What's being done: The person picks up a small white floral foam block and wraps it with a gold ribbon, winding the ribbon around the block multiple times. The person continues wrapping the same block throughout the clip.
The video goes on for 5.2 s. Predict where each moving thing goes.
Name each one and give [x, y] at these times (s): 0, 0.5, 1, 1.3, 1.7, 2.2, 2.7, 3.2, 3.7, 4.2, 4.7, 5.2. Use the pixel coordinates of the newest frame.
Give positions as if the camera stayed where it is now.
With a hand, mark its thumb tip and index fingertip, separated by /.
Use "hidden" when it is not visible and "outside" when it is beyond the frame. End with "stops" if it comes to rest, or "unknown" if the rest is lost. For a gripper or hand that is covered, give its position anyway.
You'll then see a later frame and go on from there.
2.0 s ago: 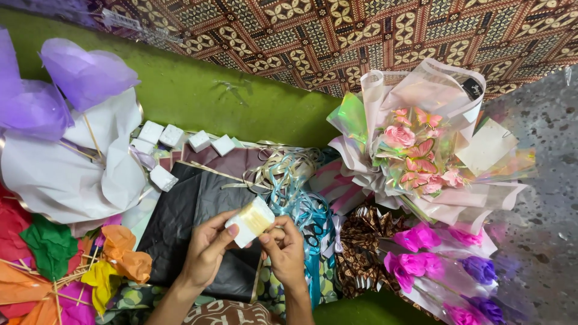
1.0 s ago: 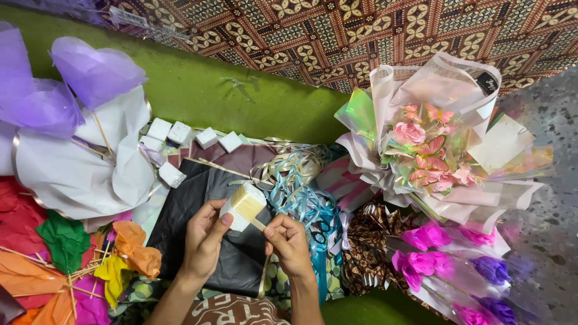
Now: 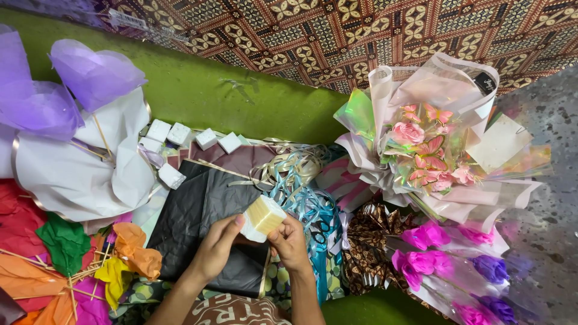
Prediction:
white foam block wound with gold ribbon: [262, 218] [256, 218] [246, 220] [240, 216] [203, 204] [169, 215] [195, 209] [236, 214] [241, 210] [240, 215] [244, 223] [243, 211]
gold ribbon: [269, 224] [264, 224] [254, 226] [246, 225] [237, 231] [216, 213] [205, 234] [241, 230] [248, 235] [247, 233] [251, 230] [254, 223]
left hand: [243, 219]/[254, 232] [245, 225]/[257, 216] [238, 232]/[240, 228] [218, 215]/[238, 208] [179, 202]/[219, 198] [128, 224]/[179, 195] [160, 215]/[207, 206] [222, 228]/[223, 207] [233, 232]/[222, 204] [225, 229]/[223, 209] [218, 220]/[231, 230] [242, 231]/[227, 206]
right hand: [270, 232]/[264, 216] [266, 232]/[262, 219] [253, 234]/[249, 217] [251, 234]/[246, 218] [258, 239]/[260, 244] [270, 253]/[252, 274] [269, 275]/[271, 239] [239, 245]/[249, 229] [258, 242]/[255, 250] [255, 239]/[256, 248] [251, 239]/[254, 223] [261, 225]/[261, 225]

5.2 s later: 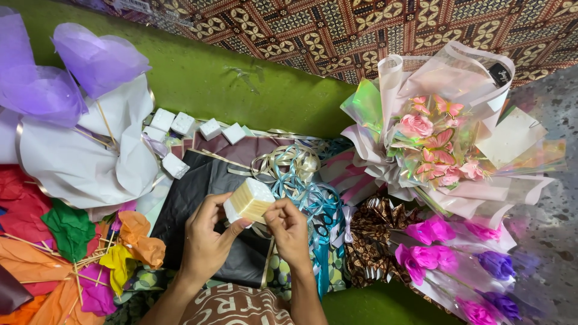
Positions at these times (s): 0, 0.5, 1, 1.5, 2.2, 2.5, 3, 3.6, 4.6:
white foam block wound with gold ribbon: [248, 201] [245, 200] [260, 213] [251, 204] [257, 211] [259, 208] [250, 201] [262, 211] [263, 207]
left hand: [246, 221]/[233, 196] [240, 218]/[233, 198] [242, 213]/[252, 210] [246, 219]/[245, 201] [235, 210]/[255, 215] [255, 224]/[249, 203] [245, 219]/[240, 196] [239, 214]/[254, 206] [248, 216]/[261, 204]
right hand: [266, 216]/[266, 215] [268, 217]/[269, 225] [274, 226]/[261, 205] [265, 222]/[266, 220] [267, 225]/[259, 205] [272, 219]/[262, 203] [270, 219]/[273, 227] [274, 225]/[261, 213] [275, 220]/[277, 217]

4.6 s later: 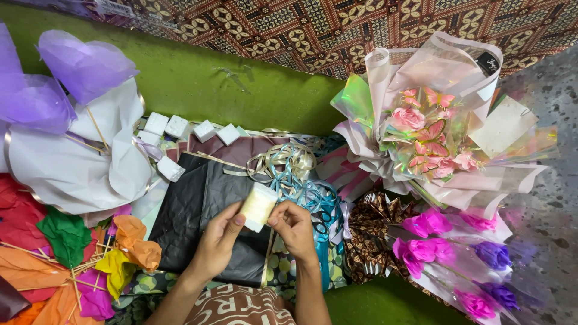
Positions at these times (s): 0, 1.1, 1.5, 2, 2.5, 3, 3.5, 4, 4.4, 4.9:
white foam block wound with gold ribbon: [257, 207] [260, 202] [268, 212] [254, 197] [265, 209] [260, 206] [261, 207] [250, 198] [260, 207] [261, 209]
gold ribbon: [265, 215] [270, 213] [276, 219] [265, 214] [272, 218] [266, 218] [268, 216] [263, 218] [266, 217] [269, 216]
left hand: [242, 216]/[256, 204] [244, 212]/[253, 204] [248, 216]/[260, 211] [247, 221]/[242, 201] [244, 216]/[260, 209] [249, 218]/[253, 204] [243, 219]/[252, 208] [247, 219]/[240, 198] [250, 223]/[258, 204] [255, 226]/[250, 208]
right hand: [270, 219]/[273, 216] [274, 215]/[277, 219] [279, 225]/[265, 210] [271, 217]/[273, 219] [274, 228]/[266, 211] [267, 225]/[262, 212] [272, 224]/[259, 208] [271, 220]/[277, 226] [270, 223]/[266, 208] [267, 225]/[263, 204]

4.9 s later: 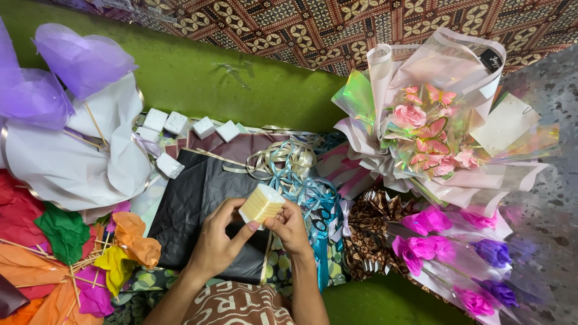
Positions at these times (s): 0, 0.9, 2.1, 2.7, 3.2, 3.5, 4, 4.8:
white foam block wound with gold ribbon: [261, 206] [260, 203] [256, 201] [256, 196] [253, 193] [258, 196] [264, 204] [251, 201]
left hand: [255, 222]/[250, 204] [241, 208]/[257, 205] [230, 203]/[250, 201] [254, 217]/[250, 202] [249, 212]/[243, 193] [245, 210]/[254, 196] [244, 214]/[257, 204] [263, 213]/[248, 190]
right hand: [267, 222]/[263, 201] [270, 218]/[260, 204] [265, 216]/[258, 202] [266, 211]/[263, 206] [266, 214]/[268, 222] [266, 215]/[269, 215] [269, 221]/[266, 206] [258, 215]/[264, 204]

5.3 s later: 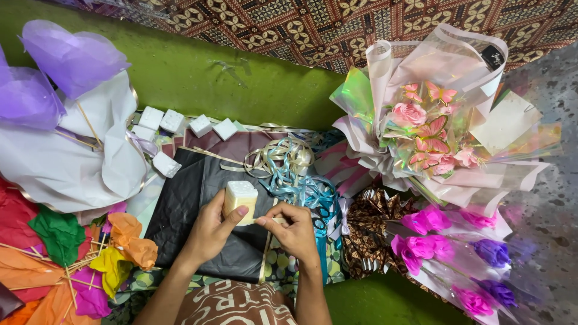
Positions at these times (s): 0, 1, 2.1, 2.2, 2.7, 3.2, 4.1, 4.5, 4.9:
white foam block wound with gold ribbon: [240, 201] [246, 211] [237, 209] [235, 208] [231, 211] [231, 213] [243, 212] stops
gold ribbon: [254, 220] [255, 224] [251, 221] [248, 223] [243, 230] [244, 231] [261, 231] [256, 223] [257, 225]
left hand: [247, 206]/[246, 197] [237, 207]/[252, 194] [227, 202]/[242, 181] [241, 211]/[244, 181] [241, 218]/[246, 189] [232, 212]/[243, 194] [243, 208]/[254, 191] [236, 205]/[251, 187] [250, 210]/[249, 187]
right hand: [257, 220]/[265, 222] [253, 226]/[264, 232] [252, 221]/[255, 223] [251, 220]/[255, 223] [251, 224]/[257, 227] [252, 228]/[257, 231] [271, 229]/[278, 238] [256, 223]/[261, 232] [252, 226]/[259, 233]

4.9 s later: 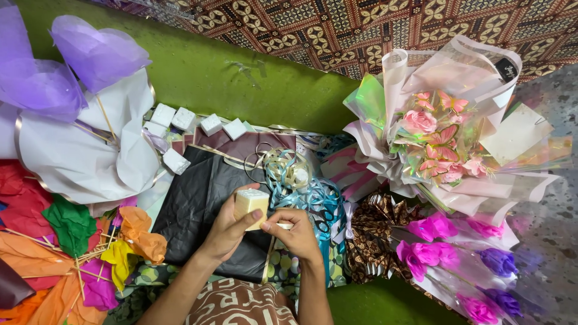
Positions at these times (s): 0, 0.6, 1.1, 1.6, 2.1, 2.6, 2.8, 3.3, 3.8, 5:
white foam block wound with gold ribbon: [251, 209] [242, 212] [248, 210] [242, 210] [242, 213] [252, 208] [252, 206] [244, 202] [241, 201] [241, 211]
left hand: [257, 209]/[256, 186] [247, 212]/[254, 190] [238, 207]/[253, 183] [255, 213]/[245, 187] [253, 215]/[246, 189] [246, 205]/[255, 187] [244, 202]/[251, 179] [256, 206]/[245, 178] [253, 203]/[243, 177] [241, 211]/[248, 185]
right hand: [259, 225]/[265, 231] [261, 223]/[267, 226] [262, 219]/[269, 221] [265, 220]/[273, 222] [262, 222]/[269, 222] [258, 223]/[266, 223] [254, 221]/[263, 221] [256, 226]/[266, 229] stops

